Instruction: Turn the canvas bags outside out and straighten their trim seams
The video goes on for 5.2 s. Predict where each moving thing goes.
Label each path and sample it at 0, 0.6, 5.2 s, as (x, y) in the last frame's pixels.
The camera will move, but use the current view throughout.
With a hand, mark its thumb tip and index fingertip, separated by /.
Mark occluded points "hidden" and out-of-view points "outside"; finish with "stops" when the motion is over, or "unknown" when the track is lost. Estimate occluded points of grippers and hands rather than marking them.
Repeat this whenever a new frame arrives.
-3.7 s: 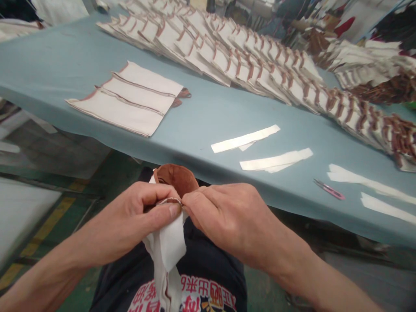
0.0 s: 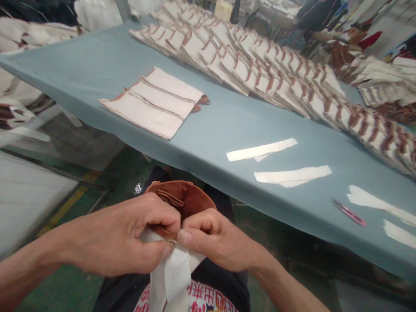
cream canvas bag with brown trim: (174, 246) (175, 241) outside
right hand: (162, 256)/(202, 251) (186, 241)/(205, 264) unknown

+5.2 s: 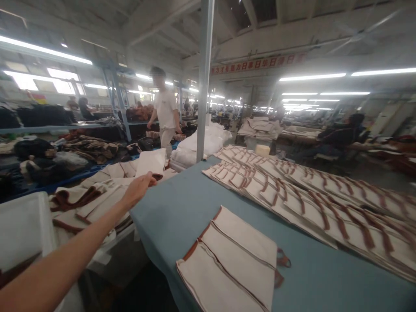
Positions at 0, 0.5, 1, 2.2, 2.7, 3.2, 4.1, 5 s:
cream canvas bag with brown trim: (151, 163) (163, 174) stops
cream canvas bag with brown trim: (231, 264) (237, 278) (241, 265) hidden hidden hidden hidden hidden
left hand: (162, 173)/(160, 177) (199, 256)/(196, 262) (200, 248)/(195, 250) unknown

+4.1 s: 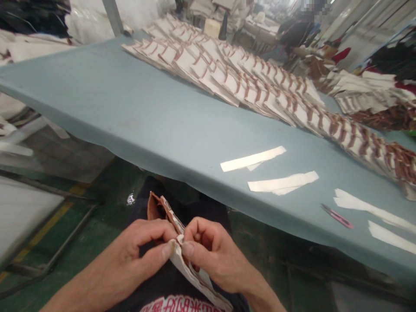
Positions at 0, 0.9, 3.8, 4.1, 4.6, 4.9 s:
cream canvas bag with brown trim: (179, 243) (176, 239) (188, 205) (208, 203) (206, 207) (206, 207)
left hand: (174, 243)/(168, 268) (176, 244)/(177, 262) (206, 184)/(205, 181) (226, 171)/(229, 176) stops
right hand: (167, 252)/(187, 251) (183, 245)/(190, 255) (236, 166)/(233, 175) (238, 167)/(233, 176) (233, 171)/(229, 174) (235, 166)/(234, 174)

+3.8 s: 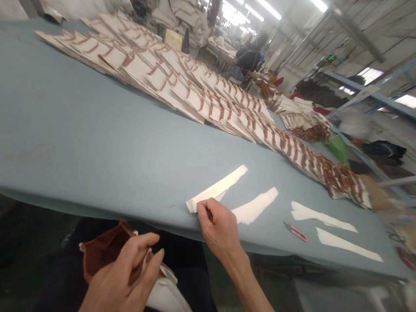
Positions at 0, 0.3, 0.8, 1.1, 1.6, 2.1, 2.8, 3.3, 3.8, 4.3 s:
cream canvas bag with brown trim: (140, 269) (170, 258) (167, 265) stops
white fabric strip: (218, 188) (222, 189) (229, 190) (229, 190) (230, 195) (231, 201) (235, 208) (233, 193) (240, 166) (296, 151)
left hand: (161, 243)/(163, 232) (188, 217)/(194, 217) (190, 216)/(195, 216) (187, 216)/(194, 212) (187, 219)/(191, 215) (181, 219)/(185, 210) (180, 229)/(189, 209) (185, 217)/(193, 205) (178, 215)/(190, 201) (181, 216)/(192, 201)
right hand: (202, 205)/(198, 216) (203, 207)/(198, 217) (199, 211)/(194, 214) (201, 204)/(200, 215) (196, 208)/(201, 219) (192, 212)/(202, 220) (205, 205)/(214, 219) (244, 164)/(246, 175) (259, 149)/(263, 150) (299, 142)/(303, 143)

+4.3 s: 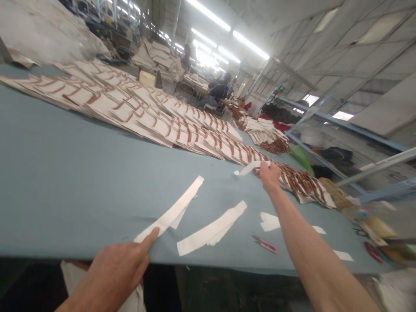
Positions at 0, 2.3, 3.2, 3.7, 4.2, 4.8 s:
cream canvas bag with brown trim: (104, 288) hidden outside outside outside outside
white fabric strip: (250, 167) outside outside outside hidden outside
right hand: (253, 159)/(257, 159) outside outside outside unknown

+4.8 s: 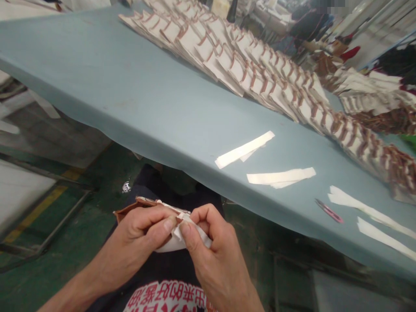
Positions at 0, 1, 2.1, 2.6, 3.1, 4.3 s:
cream canvas bag with brown trim: (166, 225) (172, 214) (172, 234) (165, 235) (165, 211) (183, 232)
white fabric strip: (183, 229) (188, 222) (187, 248) (179, 260) (167, 245) (187, 263)
left hand: (176, 218)/(172, 245) (178, 220)/(181, 233) (173, 225)/(185, 240) (155, 230)/(162, 243) (141, 209)/(158, 229) (155, 226)/(176, 229)
right hand: (181, 221)/(185, 234) (185, 215)/(191, 227) (194, 228)/(190, 199) (175, 228)/(194, 236) (174, 223)/(192, 229) (205, 243)/(196, 256)

